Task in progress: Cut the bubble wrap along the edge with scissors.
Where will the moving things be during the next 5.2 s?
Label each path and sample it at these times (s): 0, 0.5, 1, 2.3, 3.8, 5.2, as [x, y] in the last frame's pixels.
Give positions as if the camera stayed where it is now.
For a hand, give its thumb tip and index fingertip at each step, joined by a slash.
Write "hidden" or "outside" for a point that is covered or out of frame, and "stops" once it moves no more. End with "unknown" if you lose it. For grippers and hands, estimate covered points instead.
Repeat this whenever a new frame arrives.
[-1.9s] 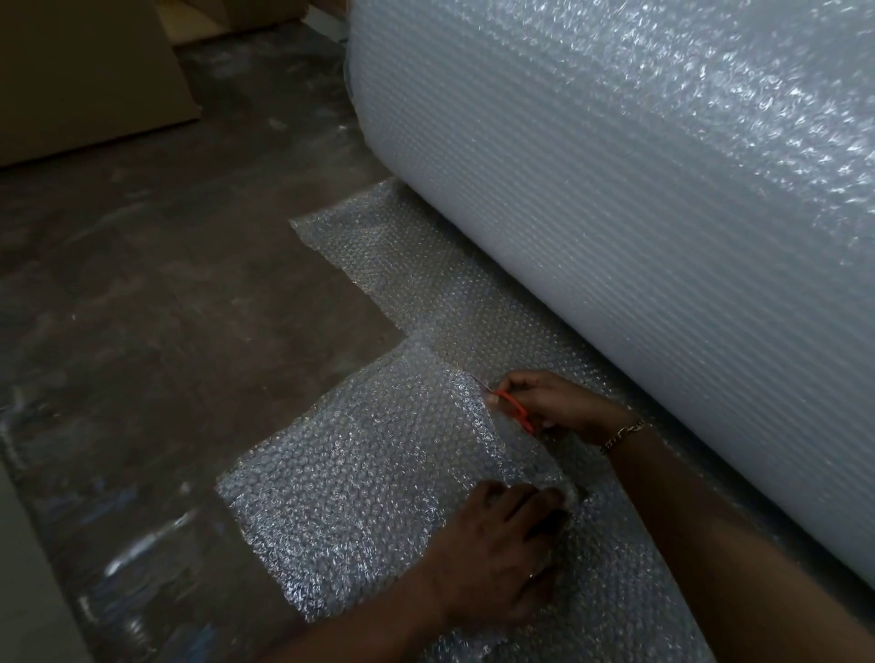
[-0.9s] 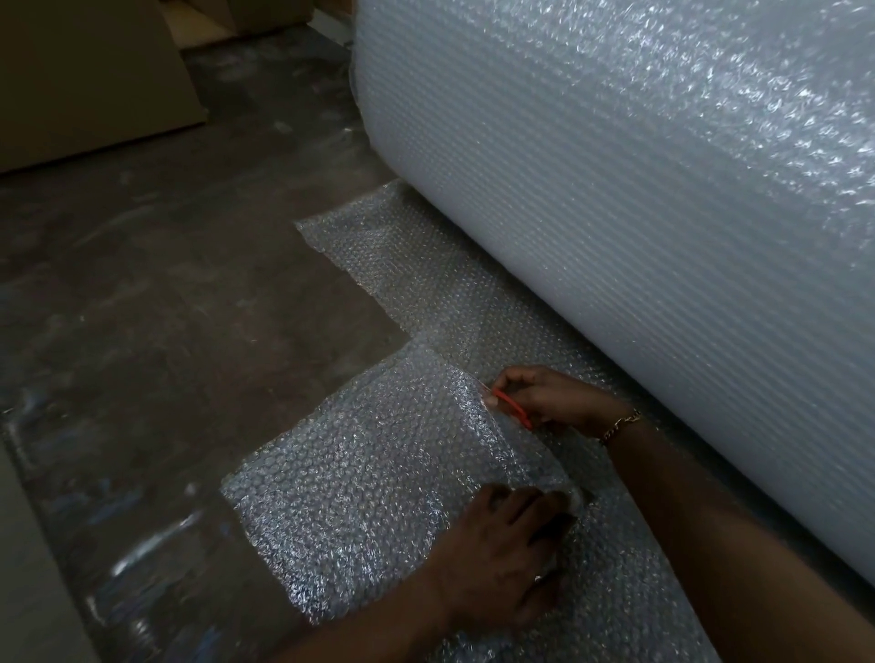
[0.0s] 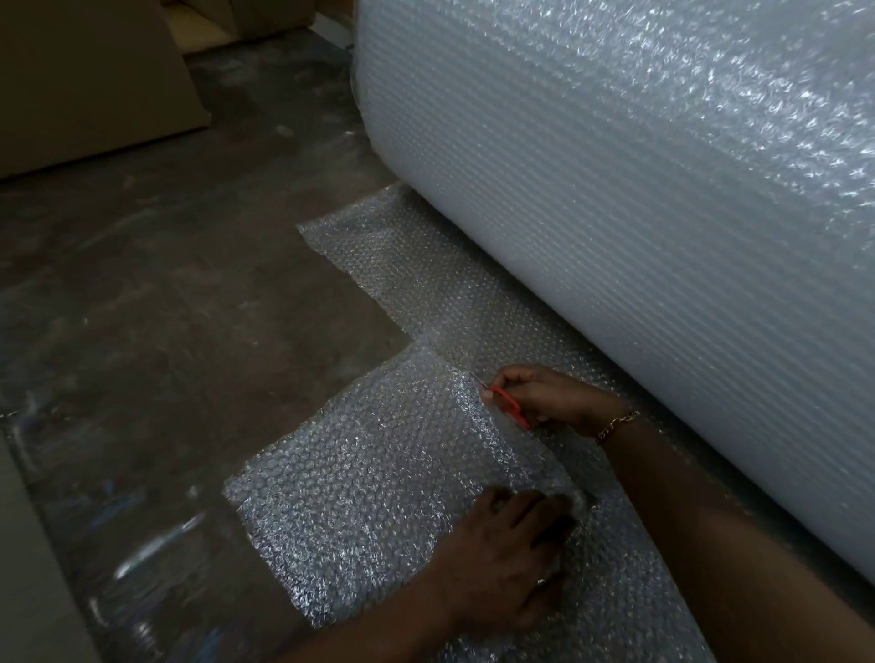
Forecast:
red-handled scissors: [503, 399] [500, 396] [493, 390] [481, 381] [468, 367] [457, 356]
right hand: [479, 392]/[496, 400] [479, 397]/[488, 396] [469, 388]/[483, 392] [459, 382]/[469, 384] [445, 370]/[456, 373] [434, 360]/[446, 360]

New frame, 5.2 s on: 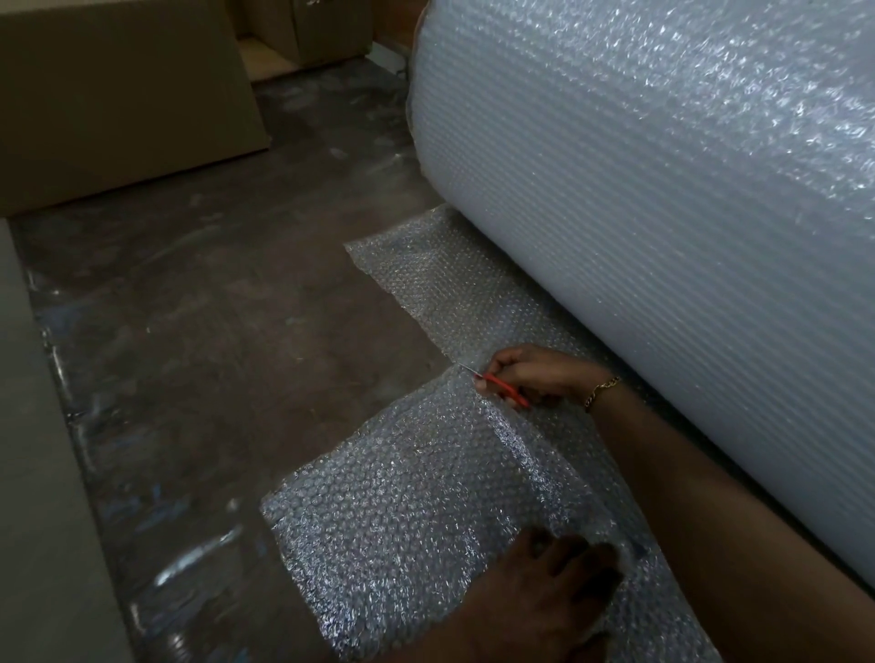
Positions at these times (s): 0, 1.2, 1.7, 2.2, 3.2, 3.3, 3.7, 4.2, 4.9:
red-handled scissors: [498, 384] [493, 382] [489, 381] [482, 381] [526, 385] [542, 399] [650, 518] [700, 640] [413, 479]
square bubble wrap sheet: [440, 522] [440, 521] [441, 520] [441, 519] [433, 517] [431, 515] [428, 505] [437, 528] [447, 556]
left hand: [610, 623]/[606, 571] [614, 625]/[608, 572] [611, 622]/[606, 571] [615, 624]/[607, 571] [602, 632]/[608, 568] [600, 632]/[611, 562] [612, 639]/[618, 565] [621, 626]/[630, 575] [395, 468]/[402, 478]
right hand: [473, 386]/[485, 387] [476, 391]/[483, 383] [470, 389]/[482, 383] [459, 385]/[476, 380] [499, 389]/[518, 391] [520, 400]/[534, 404] [631, 513]/[653, 518] [692, 638]/[703, 642] [381, 479]/[384, 486]

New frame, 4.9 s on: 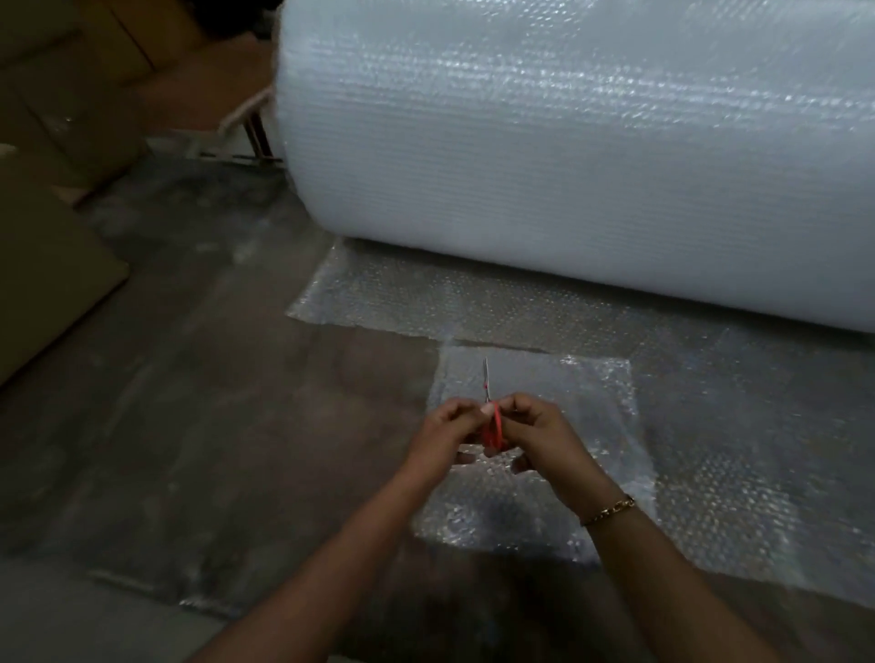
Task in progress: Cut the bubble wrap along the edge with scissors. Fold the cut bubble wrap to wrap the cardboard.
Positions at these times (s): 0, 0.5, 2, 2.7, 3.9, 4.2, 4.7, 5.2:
red-handled scissors: [492, 416] [401, 445] [352, 449] stops
square bubble wrap sheet: [543, 448] [543, 448] [529, 445] [523, 451] [527, 488] [529, 501] [588, 525] [662, 563]
square bubble wrap sheet: hidden hidden hidden [524, 456] [518, 498] [520, 512] [585, 544] [638, 580]
left hand: [491, 405]/[492, 414] [405, 428]/[397, 442] [472, 397]/[462, 377] [468, 400]/[445, 370] [452, 427]/[444, 428] [445, 460]/[443, 434] [493, 480]/[496, 448] [574, 514]/[575, 497]
right hand: [489, 415]/[489, 423] [389, 452]/[384, 441] [618, 388]/[623, 373] [630, 414]/[645, 387] [620, 486]/[628, 452] [629, 507]/[633, 470] [708, 530]/[703, 489] [627, 581]/[636, 539]

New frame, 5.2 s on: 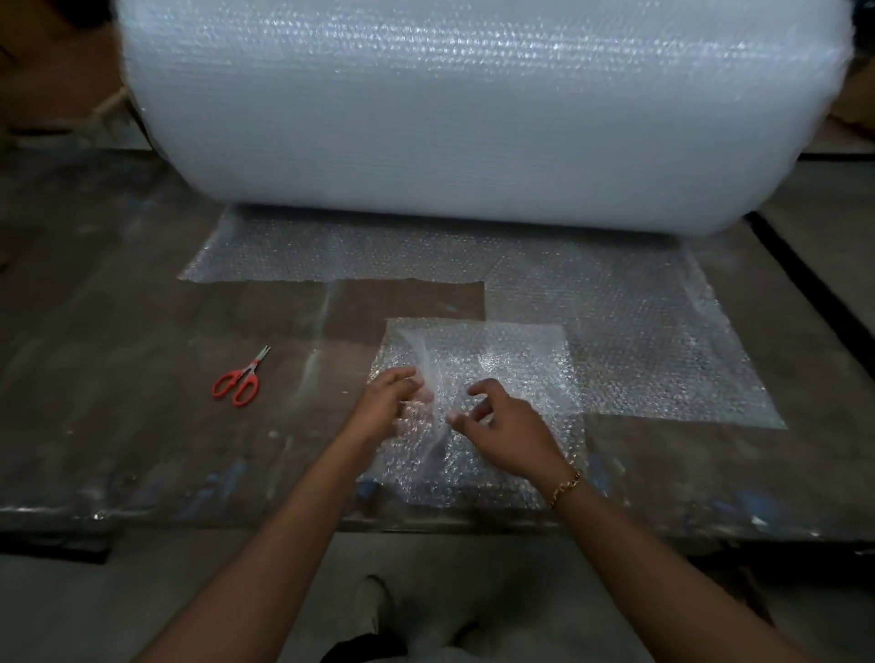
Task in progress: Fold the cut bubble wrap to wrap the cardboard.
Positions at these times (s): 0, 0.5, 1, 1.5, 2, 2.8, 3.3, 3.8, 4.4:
square bubble wrap sheet: [489, 407] [507, 411] [530, 415] [507, 403] [505, 406] [518, 369] [543, 339] [542, 335] [551, 335]
square bubble wrap sheet: [462, 416] [434, 413] [451, 411] [451, 431] [451, 431] [451, 431] [451, 431] [456, 410] [424, 395]
left hand: [416, 380]/[421, 371] [416, 393]/[414, 384] [386, 394]/[391, 369] [450, 347]/[439, 357] [453, 383]/[426, 351] [442, 317]/[449, 304] [455, 308]/[449, 306] [399, 370]/[370, 353] [323, 369]/[318, 351]
right hand: [447, 412]/[466, 392] [487, 408]/[479, 401] [561, 388]/[557, 394] [506, 365]/[504, 363] [553, 401]/[562, 395] [603, 334]/[601, 336] [624, 314]/[622, 317] [575, 348]/[584, 352] [482, 429]/[494, 413]

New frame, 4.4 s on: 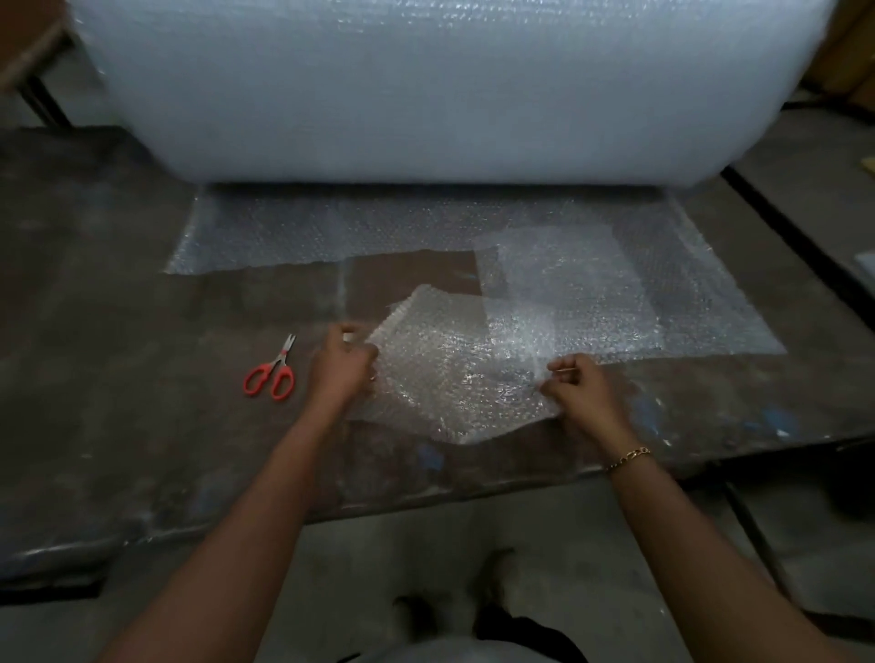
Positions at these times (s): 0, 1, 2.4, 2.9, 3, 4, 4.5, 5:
square bubble wrap sheet: [454, 366] [411, 348] [431, 397] [437, 387] [434, 385] [440, 394] stops
left hand: [371, 351]/[359, 333] [317, 407]/[331, 399] [321, 446]/[323, 448] [337, 359]/[335, 384] [339, 353]/[332, 384] [352, 352]/[336, 362] [429, 369]/[417, 338] [419, 374]/[382, 337]
right hand: [539, 389]/[549, 372] [517, 401]/[517, 396] [539, 428]/[540, 429] [534, 341]/[532, 339] [532, 333]/[528, 327] [516, 331]/[514, 327] [445, 368]/[445, 334] [484, 358]/[499, 320]

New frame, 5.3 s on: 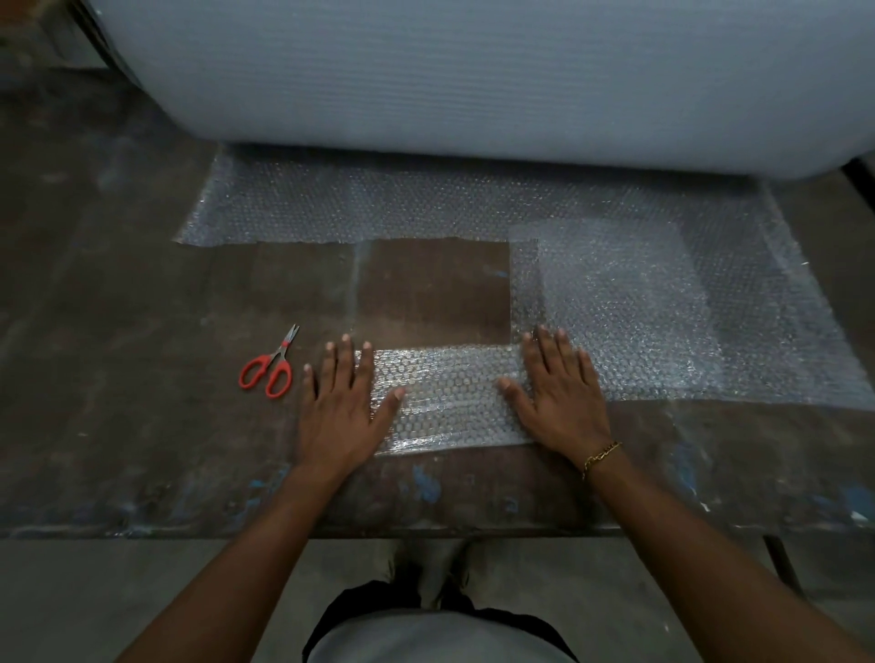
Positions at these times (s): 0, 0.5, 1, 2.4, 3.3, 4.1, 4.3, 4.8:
square bubble wrap sheet: [453, 398] [432, 399] [443, 409] [548, 376] outside outside outside outside
left hand: [396, 386]/[363, 341] [380, 382]/[370, 341] [377, 353]/[378, 341] [511, 394]/[538, 312] outside outside outside outside
right hand: [506, 378]/[531, 333] [478, 383]/[479, 343] [477, 395]/[477, 365] [580, 401]/[594, 337] outside outside outside outside

